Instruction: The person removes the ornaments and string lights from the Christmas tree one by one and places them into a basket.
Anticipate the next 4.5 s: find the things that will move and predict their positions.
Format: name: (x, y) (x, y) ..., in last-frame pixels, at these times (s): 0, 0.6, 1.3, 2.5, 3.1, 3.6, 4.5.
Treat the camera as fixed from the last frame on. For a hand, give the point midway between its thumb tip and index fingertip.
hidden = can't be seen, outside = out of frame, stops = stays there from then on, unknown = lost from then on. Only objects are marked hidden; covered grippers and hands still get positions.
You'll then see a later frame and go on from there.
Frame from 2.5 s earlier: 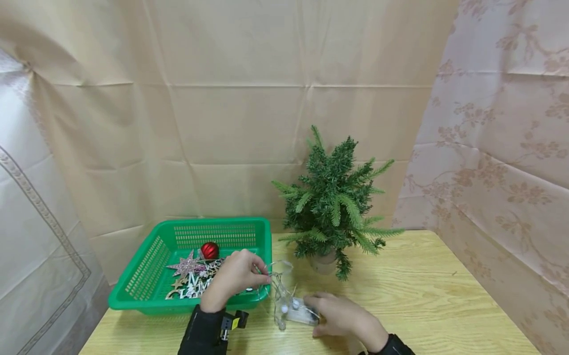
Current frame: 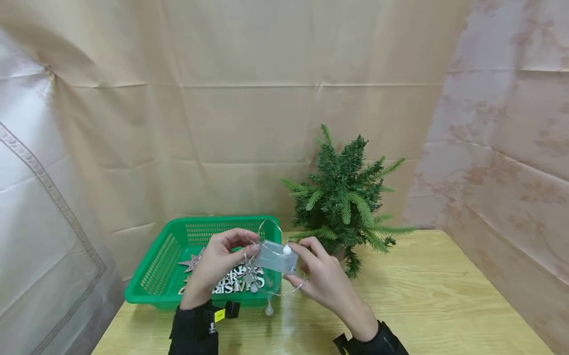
string lights with clear battery box: (272, 262) (267, 258) (267, 259) (229, 209) (234, 234) (236, 245) hidden
left hand: (259, 245) (257, 243) (260, 244) (228, 194) (242, 219) (243, 231) unknown
right hand: (287, 263) (281, 258) (279, 259) (260, 278) (257, 299) (256, 299) unknown

